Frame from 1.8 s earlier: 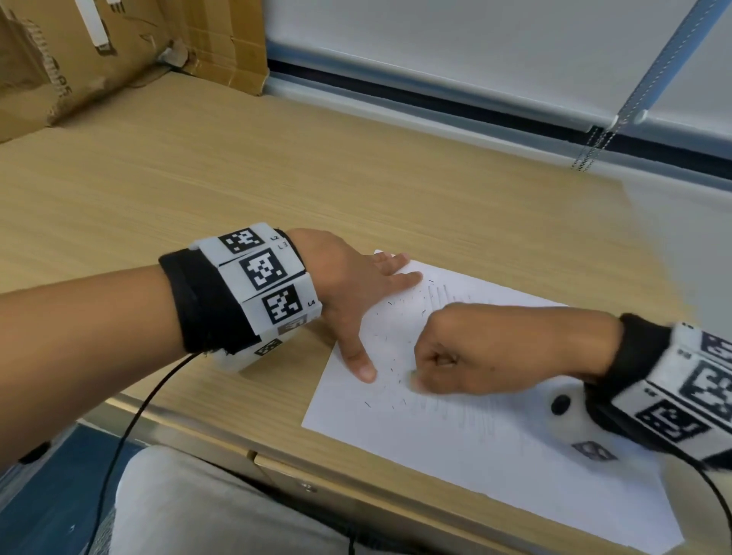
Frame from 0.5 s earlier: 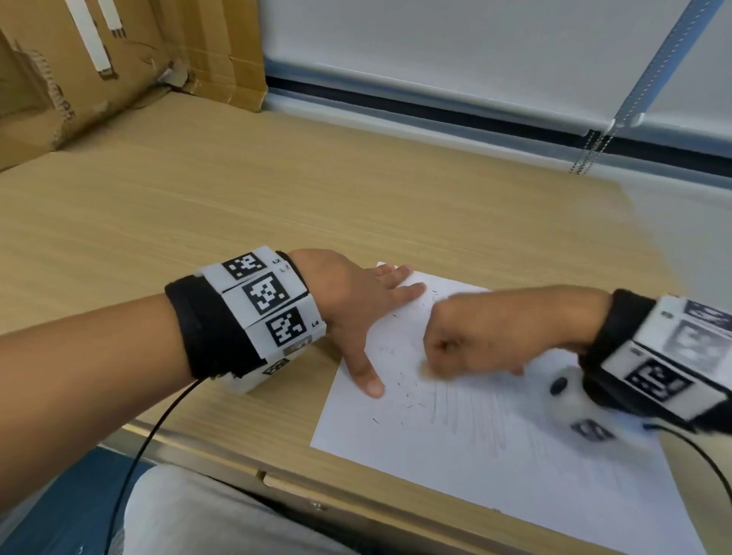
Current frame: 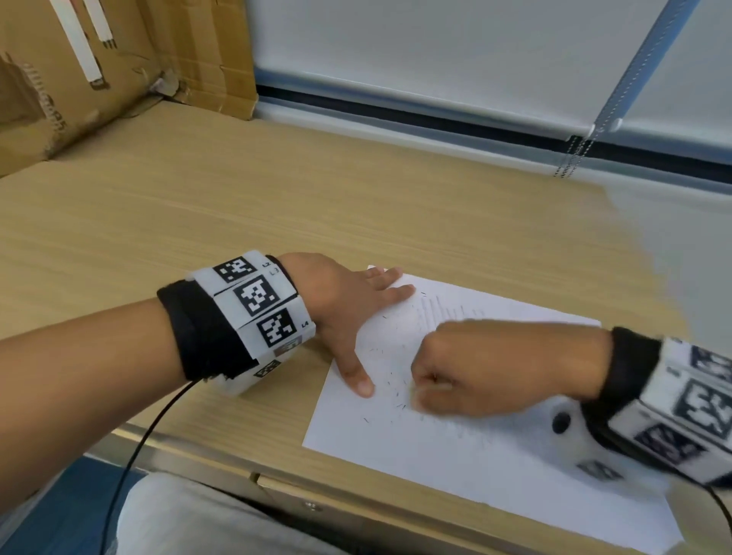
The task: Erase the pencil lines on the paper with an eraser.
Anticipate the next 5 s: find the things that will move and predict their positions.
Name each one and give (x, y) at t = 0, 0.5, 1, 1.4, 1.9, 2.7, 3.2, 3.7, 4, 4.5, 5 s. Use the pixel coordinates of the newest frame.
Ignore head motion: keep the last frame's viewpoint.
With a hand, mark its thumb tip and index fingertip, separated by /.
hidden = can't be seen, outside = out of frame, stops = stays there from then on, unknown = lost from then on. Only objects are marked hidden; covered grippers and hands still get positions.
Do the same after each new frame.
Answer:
small white eraser: (415, 399) (553, 442) (565, 471) (580, 487) (576, 491) (574, 487) (576, 486) (574, 485) (573, 484) (567, 477) (474, 311)
left hand: (360, 394)/(410, 283) (378, 391)/(417, 285) outside/(491, 455) (406, 465)/(445, 351) (417, 400)/(441, 315) (413, 324)/(402, 264) (390, 328)/(390, 267) (371, 358)/(388, 289) (388, 393)/(419, 323) (393, 386)/(401, 286) (385, 396)/(402, 284)
right hand: (413, 388)/(458, 388) (550, 464)/(558, 473) (568, 463)/(566, 496) (572, 486)/(560, 503) (574, 488)/(539, 425) (575, 484)/(541, 431) (580, 488)/(541, 432) (578, 489)/(539, 444) (577, 491)/(535, 465) (570, 477)/(540, 485) (456, 316)/(479, 322)

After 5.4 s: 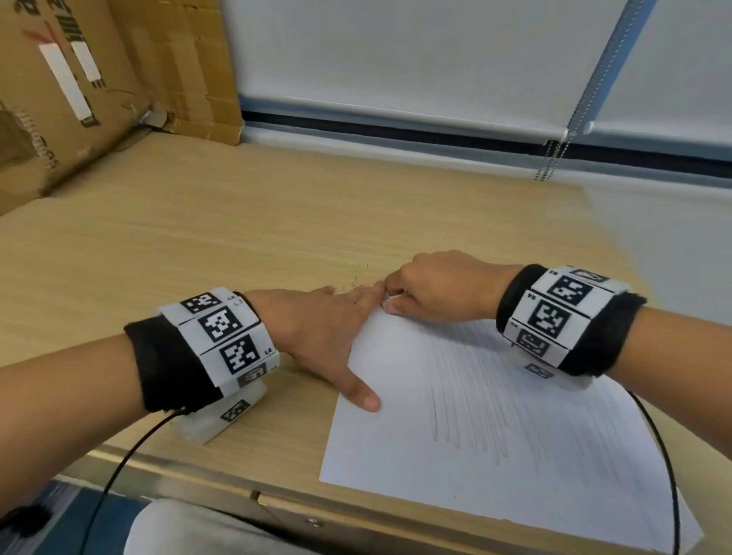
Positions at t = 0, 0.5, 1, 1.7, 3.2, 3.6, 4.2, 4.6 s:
small white eraser: (390, 300) (386, 314) (388, 312) (440, 307) (431, 330) (426, 329) (392, 303) (383, 315)
left hand: (377, 407)/(395, 282) (382, 406)/(387, 266) (376, 414)/(392, 280) (392, 382)/(415, 293) (387, 386)/(415, 291) (387, 385)/(413, 290) (387, 384)/(400, 286) (388, 381)/(398, 287)
right hand: (381, 300)/(391, 302) (380, 314)/(401, 314) (383, 309)/(399, 311) (431, 311)/(422, 301) (419, 333)/(440, 334) (417, 329)/(446, 329) (383, 307)/(408, 312) (380, 310)/(404, 317)

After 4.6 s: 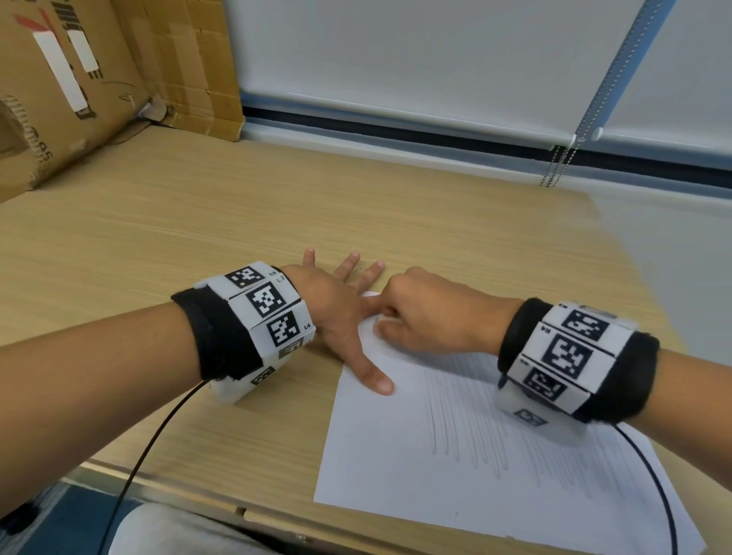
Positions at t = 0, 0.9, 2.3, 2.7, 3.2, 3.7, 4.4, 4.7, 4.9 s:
small white eraser: (381, 324) (417, 346) (474, 370) (471, 369) (423, 306) (430, 356) (433, 356) (436, 362) (433, 332)
left hand: (383, 394)/(397, 294) (383, 396)/(406, 289) (405, 365)/(414, 295) (396, 393)/(401, 298) (389, 419)/(415, 304) (383, 436)/(419, 311) stops
right hand: (378, 319)/(403, 327) (405, 350)/(429, 347) (465, 379)/(499, 379) (462, 376)/(501, 380) (415, 310)/(440, 314) (416, 361)/(450, 359) (417, 360)/(457, 361) (419, 367)/(460, 366) (415, 339)/(458, 342)

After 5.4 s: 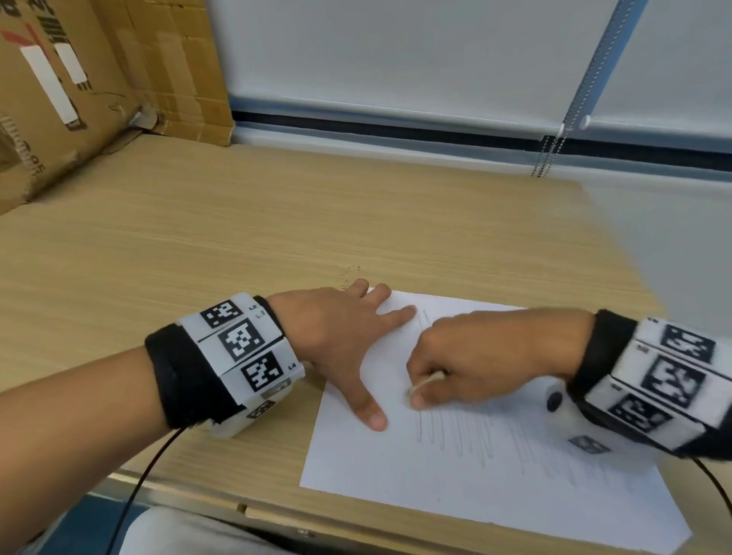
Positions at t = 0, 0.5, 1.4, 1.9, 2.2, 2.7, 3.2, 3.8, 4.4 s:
small white eraser: (424, 382) (426, 363) (432, 420) (426, 322) (435, 342) (427, 298) (429, 336) (434, 345) (437, 359)
right hand: (403, 393)/(446, 387) (408, 371)/(455, 371) (407, 424)/(454, 420) (407, 333)/(444, 334) (419, 353)/(456, 353) (411, 306)/(443, 313) (412, 344)/(449, 346) (418, 350)/(457, 353) (418, 368)/(456, 363)

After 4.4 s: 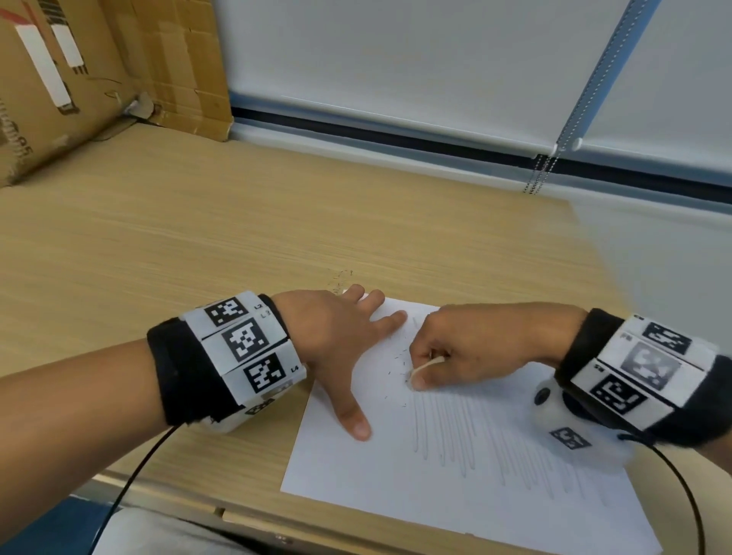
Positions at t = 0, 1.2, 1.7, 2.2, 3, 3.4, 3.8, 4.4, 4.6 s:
small white eraser: (424, 367) (423, 426) (429, 423) (433, 401) (430, 400) (435, 403) (433, 361) (440, 402) (437, 424)
right hand: (405, 376)/(443, 372) (401, 429)/(442, 427) (407, 426)/(451, 422) (411, 412)/(452, 409) (411, 403)/(454, 403) (412, 406)/(456, 406) (412, 369)/(455, 378) (417, 412)/(466, 410) (416, 438)/(463, 430)

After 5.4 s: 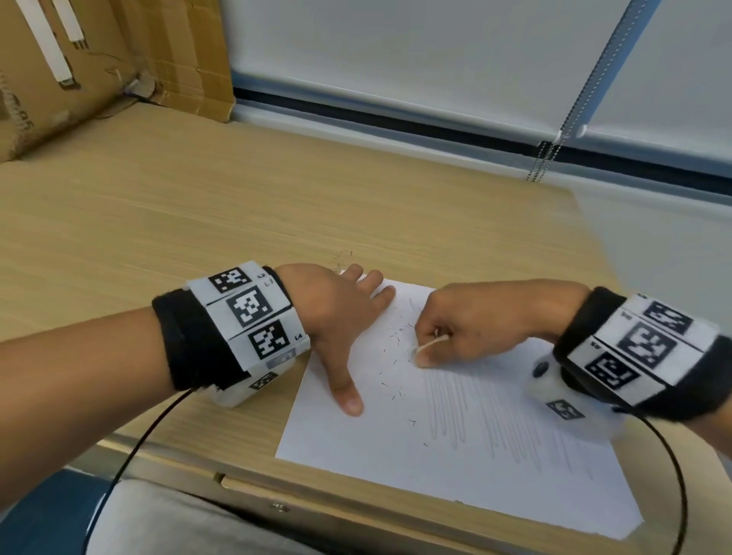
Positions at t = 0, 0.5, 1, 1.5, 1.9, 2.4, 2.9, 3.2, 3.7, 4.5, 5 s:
small white eraser: (429, 344) (420, 288) (425, 301) (422, 297) (423, 288) (431, 333) (432, 301) (433, 309) (429, 343) (434, 290) (432, 373)
left hand: (347, 411)/(391, 283) (347, 409)/(394, 284) (346, 410)/(398, 286) (347, 409)/(399, 286) (346, 410)/(399, 286) (346, 410)/(405, 290) (345, 410)/(406, 290) (346, 409)/(405, 289) (344, 411)/(406, 291) (346, 408)/(407, 289) (346, 409)/(414, 293)
right hand: (411, 354)/(451, 351) (402, 296)/(433, 307) (409, 307)/(443, 315) (403, 301)/(434, 311) (406, 297)/(436, 306) (414, 341)/(450, 343) (413, 311)/(448, 319) (414, 319)/(450, 330) (413, 351)/(449, 351) (415, 298)/(447, 308) (427, 371)/(466, 370)

